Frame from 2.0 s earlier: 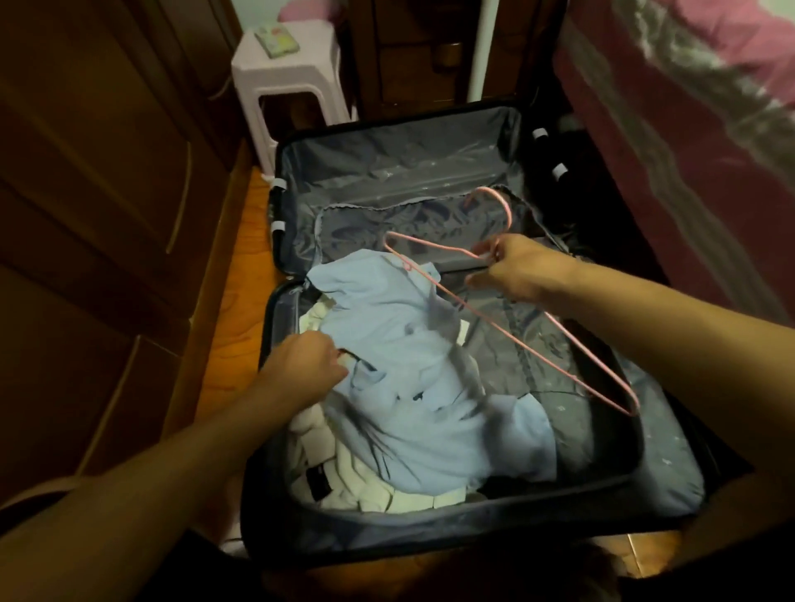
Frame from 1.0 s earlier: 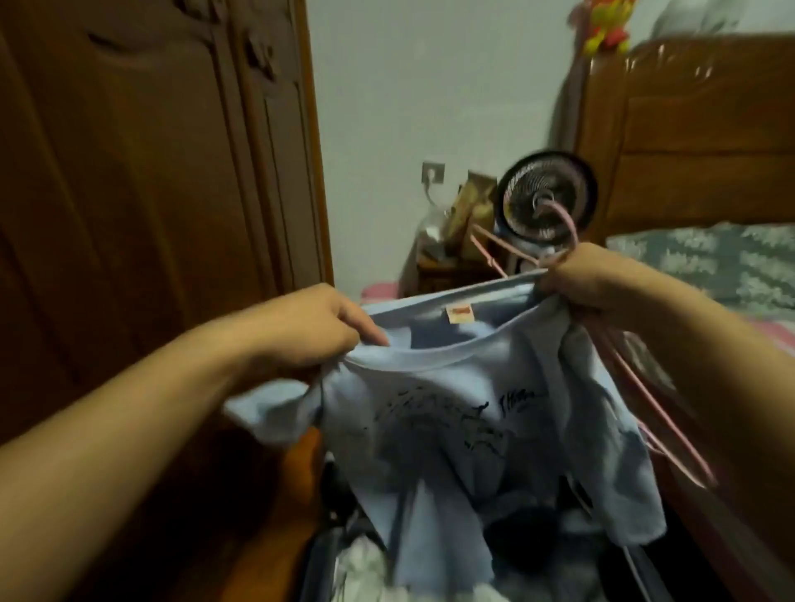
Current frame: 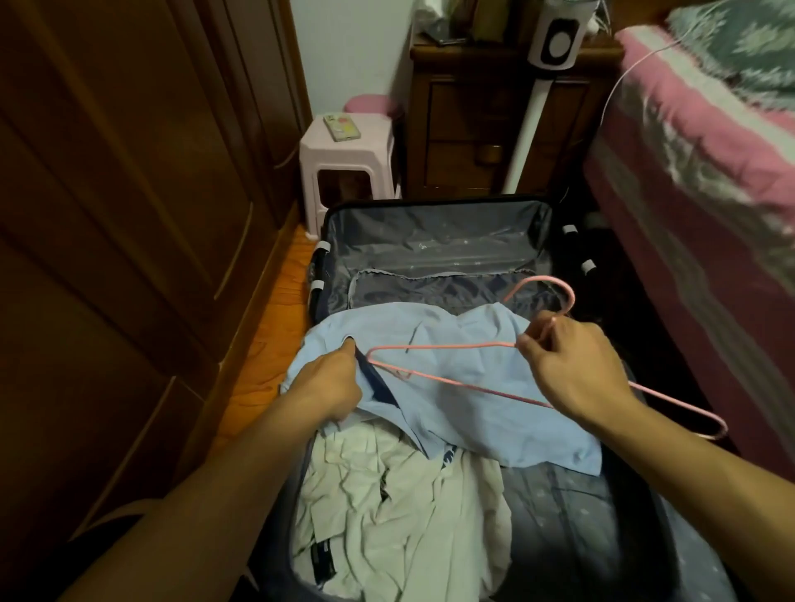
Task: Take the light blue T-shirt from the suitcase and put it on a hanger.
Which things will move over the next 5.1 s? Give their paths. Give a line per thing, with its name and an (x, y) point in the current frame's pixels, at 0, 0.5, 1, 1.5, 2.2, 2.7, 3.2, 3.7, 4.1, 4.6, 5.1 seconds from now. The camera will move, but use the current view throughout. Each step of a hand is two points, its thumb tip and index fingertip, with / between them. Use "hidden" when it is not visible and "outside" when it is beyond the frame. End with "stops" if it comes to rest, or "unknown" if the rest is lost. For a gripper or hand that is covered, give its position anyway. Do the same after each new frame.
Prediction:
light blue T-shirt: (453, 391) (390, 357) (421, 378) (447, 391) (454, 355) (420, 354) (406, 361) (436, 355) (446, 371) outside hidden
pink hanger: (540, 366) (496, 384) (501, 378) (496, 362) (408, 273) (405, 272) (370, 302) (383, 330) (392, 308) outside hidden
left hand: (348, 382)/(348, 332) (450, 420)/(477, 348) (428, 386)/(459, 356) (389, 346)/(395, 347) (375, 306)/(378, 295) (362, 301)/(377, 291) (320, 322)/(334, 302) (334, 339)/(345, 335) (339, 319)/(348, 308) outside unknown
right hand: (522, 336)/(530, 350) (468, 360)/(482, 376) (477, 356)/(485, 372) (482, 337)/(489, 350) (440, 427)/(413, 385) (448, 401)/(426, 353) (516, 334)/(509, 347) (586, 311)/(568, 321) (513, 303)/(500, 274) outside unknown

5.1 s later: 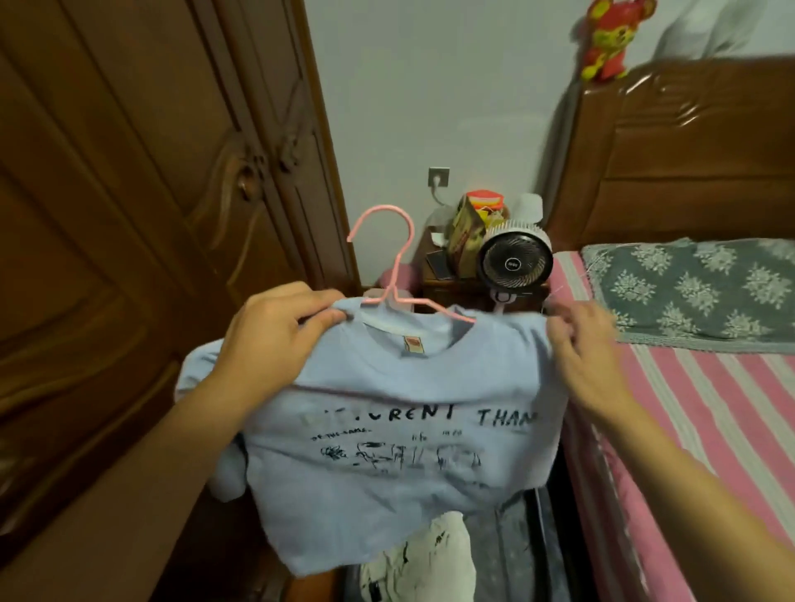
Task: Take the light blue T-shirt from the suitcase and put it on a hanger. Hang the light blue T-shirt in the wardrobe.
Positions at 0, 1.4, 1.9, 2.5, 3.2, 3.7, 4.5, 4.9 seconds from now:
light blue T-shirt: (391, 434) (498, 441) (450, 446) (434, 538) outside outside outside hidden
pink hanger: (391, 304) (602, 244) (611, 196) (526, 369) outside hidden hidden hidden
left hand: (340, 307)/(349, 301) (419, 266)/(393, 288) (248, 322)/(209, 240) (221, 436)/(212, 483) outside unknown
right hand: (547, 318)/(538, 317) (606, 245)/(546, 211) (489, 189)/(481, 196) (425, 259)/(438, 260) (230, 556)/(237, 564) outside unknown

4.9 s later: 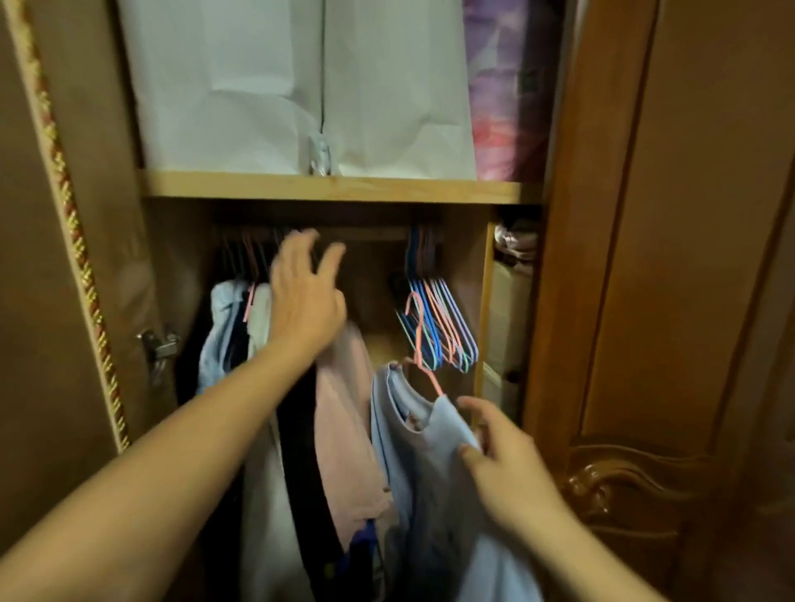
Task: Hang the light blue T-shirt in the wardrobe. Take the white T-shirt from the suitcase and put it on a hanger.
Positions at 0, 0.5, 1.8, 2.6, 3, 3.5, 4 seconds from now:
light blue T-shirt: (441, 509) (397, 376) (359, 391) (359, 391) (359, 391) hidden hidden
pink hanger: (419, 366) (375, 246) (315, 282) hidden hidden hidden hidden
turquoise hanger: hidden hidden hidden (457, 486) outside outside outside
left hand: (329, 294)/(332, 245) (307, 228)/(287, 153) (330, 215)/(287, 151) (449, 466)/(444, 459) outside outside outside
right hand: (462, 450)/(447, 411) (401, 288)/(395, 279) (440, 341)/(433, 326) (521, 590)/(508, 571) outside outside outside

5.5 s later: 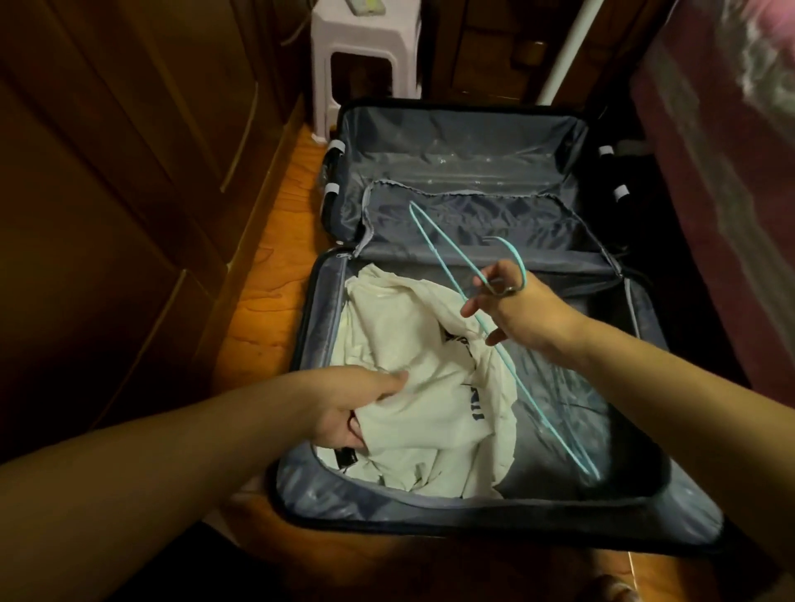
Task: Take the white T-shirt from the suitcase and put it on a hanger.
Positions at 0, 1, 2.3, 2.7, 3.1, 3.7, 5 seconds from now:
white T-shirt with dark lettering: (422, 366) (477, 362) outside (562, 306) (545, 297) (508, 307) (469, 296)
turquoise hanger: (497, 323) (576, 327) hidden (690, 230) (652, 288) (659, 254) (624, 265)
left hand: (415, 390)/(409, 408) (459, 295)/(459, 301) unknown
right hand: (479, 297)/(476, 290) (524, 313)/(538, 289) outside (686, 245)/(681, 244) (622, 265)/(633, 268) (660, 204)/(646, 231) (647, 228)/(635, 223)

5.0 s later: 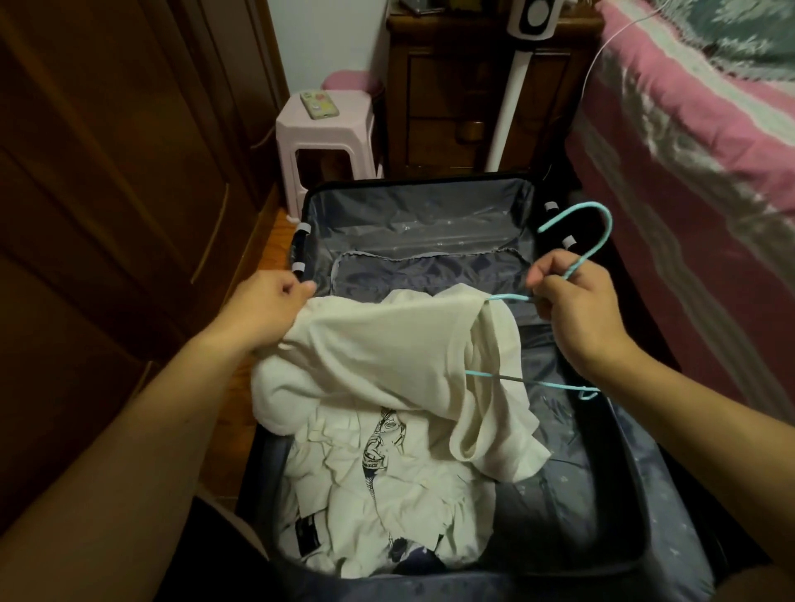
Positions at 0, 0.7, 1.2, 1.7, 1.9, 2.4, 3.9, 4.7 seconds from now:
white T-shirt with dark lettering: (404, 366) (420, 385) (421, 375) (397, 366) (394, 364) (374, 363) (394, 368) (406, 358)
turquoise hanger: (528, 329) (468, 337) (481, 326) (409, 258) (431, 249) (369, 256) (361, 292) (347, 290)
left hand: (313, 280)/(293, 312) (403, 317)/(401, 326) (403, 309)/(396, 302) (371, 275)/(363, 304) (399, 276)/(384, 298) (318, 264)/(332, 256) (347, 268)/(348, 282) (340, 268)/(338, 290)
right hand: (541, 294)/(529, 290) (457, 292)/(460, 303) (467, 279)/(464, 288) (428, 352)/(453, 357) (421, 338)/(449, 336) (472, 320)/(471, 326) (503, 302)/(534, 236) (529, 297)/(541, 298)

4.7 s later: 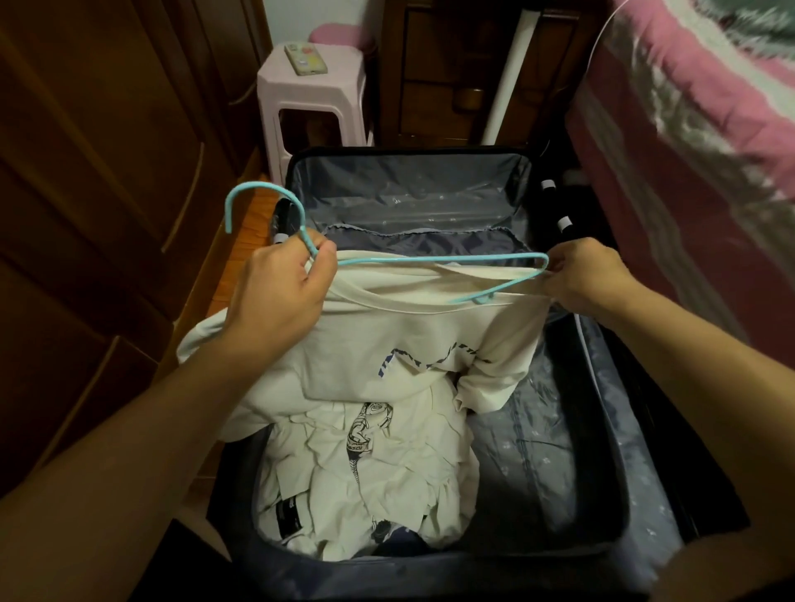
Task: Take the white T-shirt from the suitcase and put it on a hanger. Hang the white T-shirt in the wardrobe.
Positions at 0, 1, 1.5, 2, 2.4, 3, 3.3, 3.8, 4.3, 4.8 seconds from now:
white T-shirt with dark lettering: (397, 341) (409, 346) (443, 321) outside hidden hidden hidden hidden hidden hidden
turquoise hanger: (335, 267) (378, 275) (499, 206) hidden hidden hidden hidden hidden hidden hidden
left hand: (327, 242)/(325, 266) (378, 257)/(377, 263) (315, 237)/(318, 250) unknown
right hand: (528, 280)/(541, 282) (469, 288)/(486, 300) (565, 194)/(566, 211) unknown

